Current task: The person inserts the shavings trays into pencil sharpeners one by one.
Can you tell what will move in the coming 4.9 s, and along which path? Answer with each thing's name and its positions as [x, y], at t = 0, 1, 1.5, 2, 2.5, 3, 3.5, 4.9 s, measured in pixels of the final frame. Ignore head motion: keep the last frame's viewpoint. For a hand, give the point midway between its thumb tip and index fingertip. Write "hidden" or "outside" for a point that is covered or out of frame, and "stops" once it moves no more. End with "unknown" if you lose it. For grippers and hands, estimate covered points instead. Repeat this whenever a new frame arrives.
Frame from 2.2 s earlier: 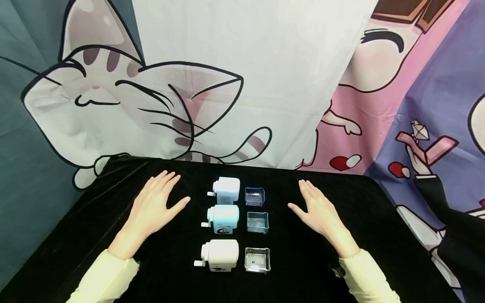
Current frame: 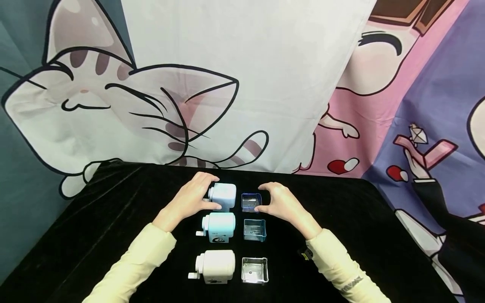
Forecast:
dark blue transparent shavings tray: [252, 202] [252, 202] [252, 202] [252, 202] [251, 203] [251, 202] [249, 202] [241, 203]
left hand: [218, 195] [226, 195] [230, 195] stops
right hand: [257, 200] [256, 203] [255, 204] [255, 204] [254, 204] [254, 205] [252, 204] [243, 205]

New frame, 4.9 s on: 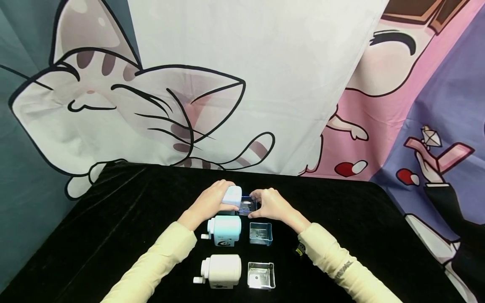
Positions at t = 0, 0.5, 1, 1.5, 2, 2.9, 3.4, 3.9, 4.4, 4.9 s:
right hand: [249, 207] [246, 206] [242, 206] [240, 206] [240, 205] [243, 207] [241, 206] [239, 207] stops

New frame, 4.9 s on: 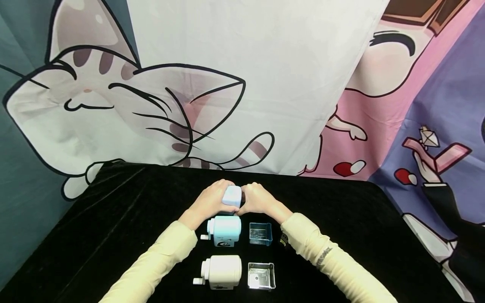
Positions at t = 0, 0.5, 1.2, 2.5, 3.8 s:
right hand: [236, 208] [236, 207] [236, 207] [243, 201] [255, 203]

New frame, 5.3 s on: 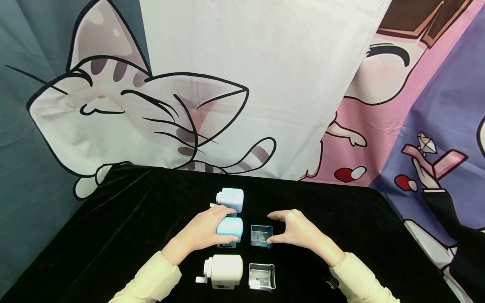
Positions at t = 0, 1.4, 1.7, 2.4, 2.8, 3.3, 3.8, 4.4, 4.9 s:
teal transparent shavings tray: [261, 236] [261, 236] [261, 235] [261, 235] [259, 236] [255, 236] [251, 237] [249, 237] [247, 236]
right hand: [267, 230] [267, 238] [266, 239] [266, 239] [264, 238] [259, 238] [256, 240] [254, 239] [251, 239]

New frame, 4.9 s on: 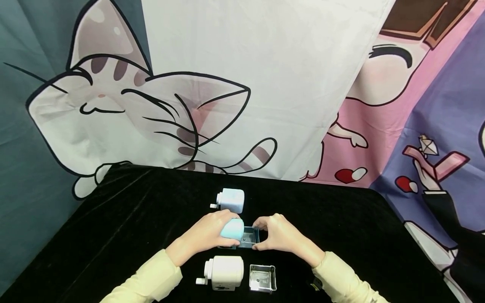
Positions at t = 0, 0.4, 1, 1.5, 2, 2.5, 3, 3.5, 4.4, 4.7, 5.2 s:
right hand: [252, 240] [249, 240] [246, 239] [242, 240] [242, 240] [244, 240] [244, 239] [242, 239] [238, 240] stops

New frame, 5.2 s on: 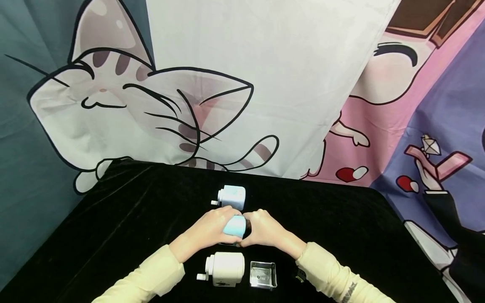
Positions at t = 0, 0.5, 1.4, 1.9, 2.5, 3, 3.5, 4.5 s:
left hand: [240, 230] [240, 230] [238, 229] [236, 223] [236, 223] [238, 232] [239, 247] [238, 267]
right hand: [239, 237] [238, 237] [239, 236] [244, 231] [250, 228] [253, 232] [257, 243] [264, 268]

